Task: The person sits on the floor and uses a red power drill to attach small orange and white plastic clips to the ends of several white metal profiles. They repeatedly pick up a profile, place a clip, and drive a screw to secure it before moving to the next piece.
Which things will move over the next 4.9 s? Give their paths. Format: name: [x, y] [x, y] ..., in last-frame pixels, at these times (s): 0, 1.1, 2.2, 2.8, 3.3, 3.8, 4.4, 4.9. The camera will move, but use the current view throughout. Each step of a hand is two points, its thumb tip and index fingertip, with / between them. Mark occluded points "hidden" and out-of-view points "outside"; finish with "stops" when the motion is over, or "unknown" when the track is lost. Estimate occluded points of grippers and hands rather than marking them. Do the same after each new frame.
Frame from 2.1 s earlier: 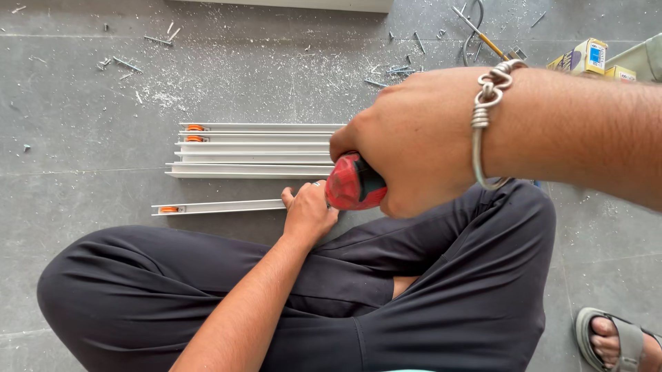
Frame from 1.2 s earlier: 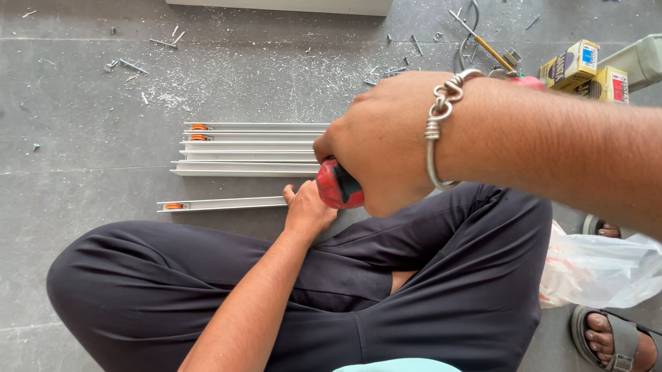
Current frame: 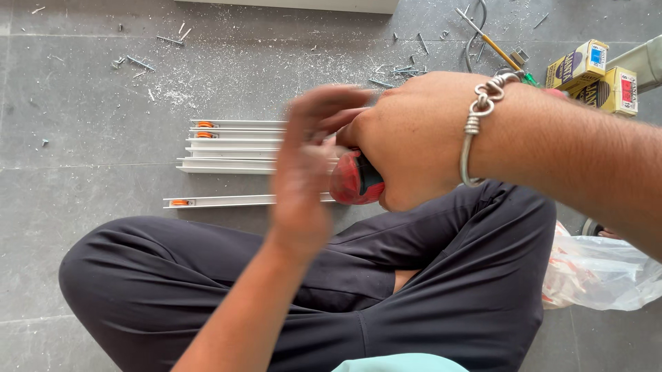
red power drill: [358, 180] [383, 186] [455, 101] [438, 112] [424, 132] [426, 119] stops
white metal profile with orange rollers: [251, 199] [275, 150] [263, 156] [71, 295] stops
white metal profile with orange rollers: [259, 134] [259, 134] [259, 134] [259, 134] [259, 134] [313, 116] [294, 147] [289, 135]
bunch of short white metal profiles: [257, 157] [257, 157] [257, 157] [257, 157] [257, 157] [302, 136] [288, 164] [285, 156]
left hand: [316, 153]/[336, 117] [320, 156]/[318, 149] [269, 173]/[276, 163] [101, 249]/[85, 233] [276, 167]/[267, 110] [299, 166]/[308, 116] [310, 147]/[280, 113] [212, 118]/[197, 129]
right hand: [391, 202]/[357, 176] [436, 179]/[366, 176] [472, 109]/[452, 98] [450, 107]/[433, 102] [430, 130]/[433, 138] [378, 124]/[383, 102] [393, 127]/[396, 102] [381, 128]/[380, 104]

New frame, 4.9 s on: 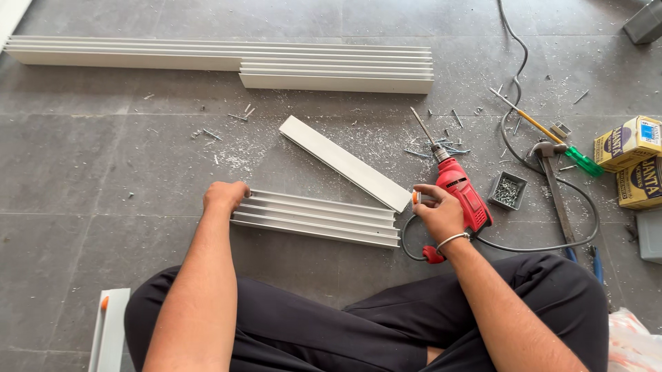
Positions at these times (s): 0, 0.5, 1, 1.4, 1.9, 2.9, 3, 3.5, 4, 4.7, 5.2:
white metal profile with orange rollers: [316, 205] [316, 206] [314, 205] [268, 167] [301, 249] [301, 248] [300, 240] [284, 230] [282, 228] [291, 223] [288, 222]
white metal profile with one orange roller: [345, 164] [345, 164] [345, 164] [345, 164] [330, 153] [295, 179] [292, 173] [292, 164] stops
bunch of short white metal profiles: [313, 223] [314, 225] [316, 225] [316, 213] [306, 210] [294, 198] [292, 192] [294, 185] stops
orange and white roller clip: [416, 196] [417, 194] hidden hidden hidden hidden hidden [392, 182] [377, 220] [384, 223] [373, 223]
left hand: [254, 185]/[240, 194] [246, 185]/[225, 170] [312, 191]/[313, 192] [251, 161]/[257, 152] [297, 240]/[295, 239] [291, 257]/[298, 239] [294, 238]/[296, 232] [286, 236]/[290, 217] [368, 232]/[365, 217] [349, 229]/[350, 214] [350, 229]/[351, 215]
right hand: [409, 200]/[408, 177] [413, 196]/[412, 173] [380, 256]/[397, 216] [372, 233]/[389, 200] [360, 181]/[364, 156] [342, 217]/[340, 180] [339, 211]/[336, 172] [373, 184]/[362, 171] [377, 226]/[371, 211] [385, 228]/[384, 217] [380, 220]/[376, 215]

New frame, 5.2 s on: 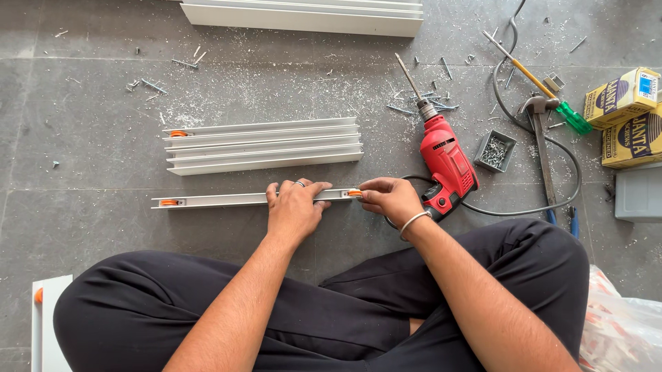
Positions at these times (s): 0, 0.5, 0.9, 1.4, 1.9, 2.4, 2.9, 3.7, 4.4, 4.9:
red power drill: [446, 158] [446, 158] [446, 158] [446, 158] [445, 158] [513, 116] [571, 82] [420, 173] [379, 181] [371, 175]
white metal profile with orange rollers: [257, 198] [258, 196] [256, 195] [255, 196] [253, 197] [250, 199] [244, 201] stops
orange and white roller clip: [353, 193] [344, 194] [343, 193] [344, 194] [344, 193] [344, 196] [339, 196] [338, 196] [326, 197] [323, 198]
left hand: [328, 203]/[329, 187] [347, 206]/[340, 185] [344, 195]/[338, 190] [344, 196]/[339, 195] [345, 196]/[340, 195] [342, 197]/[339, 194] [337, 203]/[336, 196] [339, 201]/[335, 196] [335, 201]/[333, 195] [335, 200]/[328, 190]
right hand: [361, 193]/[357, 186] [360, 191]/[359, 184] [372, 177]/[374, 170] [407, 160]/[414, 152] [453, 174]/[444, 176] [525, 158]/[499, 148] [598, 159]/[587, 48] [455, 213]/[416, 145] [424, 205]/[365, 163] [423, 193]/[365, 164]

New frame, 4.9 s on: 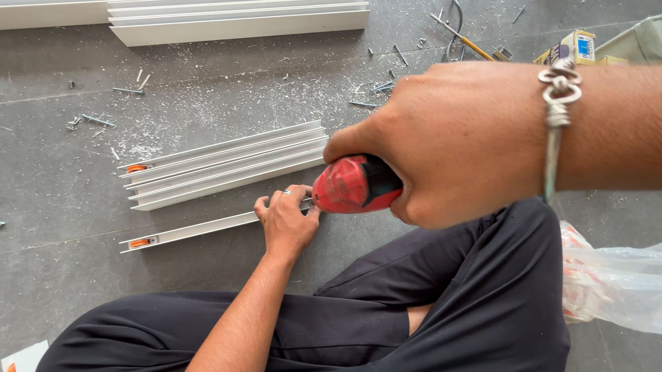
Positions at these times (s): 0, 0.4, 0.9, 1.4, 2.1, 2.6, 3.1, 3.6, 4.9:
red power drill: [356, 184] [329, 193] [327, 190] [303, 205] [290, 211] [273, 233] [288, 217] [278, 222] [288, 211]
left hand: [320, 205]/[312, 196] [314, 209]/[306, 204] [318, 207]/[308, 196] [312, 207]/[306, 204] [319, 204]/[309, 193] [326, 212]/[310, 192] [325, 204]/[313, 188] [331, 206]/[292, 171] [323, 207]/[312, 198]
right hand: [412, 197]/[348, 174] [384, 212]/[338, 172] [369, 211]/[338, 182] [365, 208]/[322, 184] [348, 220]/[311, 193] [334, 233]/[316, 202] [347, 217]/[318, 194] [347, 217]/[328, 192] [333, 219]/[321, 185]

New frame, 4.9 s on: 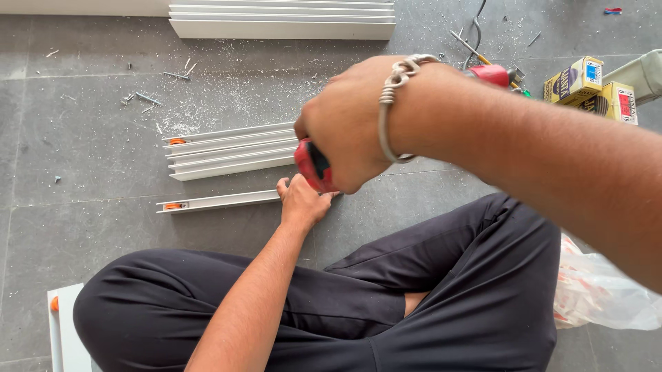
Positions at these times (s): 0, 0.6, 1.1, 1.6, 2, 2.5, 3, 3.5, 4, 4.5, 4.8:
red power drill: [314, 165] [342, 167] [333, 173] [333, 173] [364, 174] [394, 174] [411, 173] [367, 176] [355, 168] [364, 174] [366, 160]
left hand: [335, 193]/[327, 185] [296, 201]/[302, 190] [299, 199]/[304, 193] [304, 199]/[306, 193] [307, 199]/[308, 192] [327, 202]/[333, 176] [335, 195]/[341, 183] [334, 192]/[343, 184] [329, 190]/[343, 183] stops
right hand: [348, 177]/[340, 154] [378, 185]/[319, 155] [366, 182]/[310, 166] [368, 188]/[309, 163] [402, 191]/[349, 156] [434, 194]/[378, 153] [445, 202]/[391, 147] [408, 194]/[357, 162] [398, 174]/[335, 160] [422, 168]/[358, 168] [418, 153]/[341, 164]

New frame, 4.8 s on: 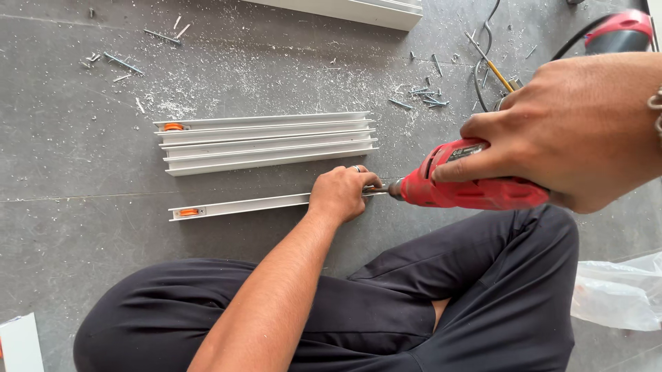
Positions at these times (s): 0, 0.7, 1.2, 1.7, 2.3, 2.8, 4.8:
red power drill: [471, 181] [552, 147] [452, 137] [438, 135] [423, 150] stops
white metal profile with orange rollers: [277, 202] [277, 206] [296, 207] [307, 202] [381, 192] [347, 196] [335, 173]
orange and white roller clip: [373, 189] [356, 192] [348, 194] [342, 198] [374, 191] [379, 181] hidden
left hand: [360, 195]/[377, 187] [354, 201]/[359, 186] [357, 206]/[362, 185] [370, 205]/[372, 184] [432, 193]/[421, 172] [415, 196]/[408, 170] [375, 163]/[338, 133]
right hand: [561, 185]/[438, 182] [561, 191]/[571, 123] [444, 168]/[466, 131] [430, 168]/[452, 129] [442, 200]/[448, 167] [429, 197]/[437, 177] outside

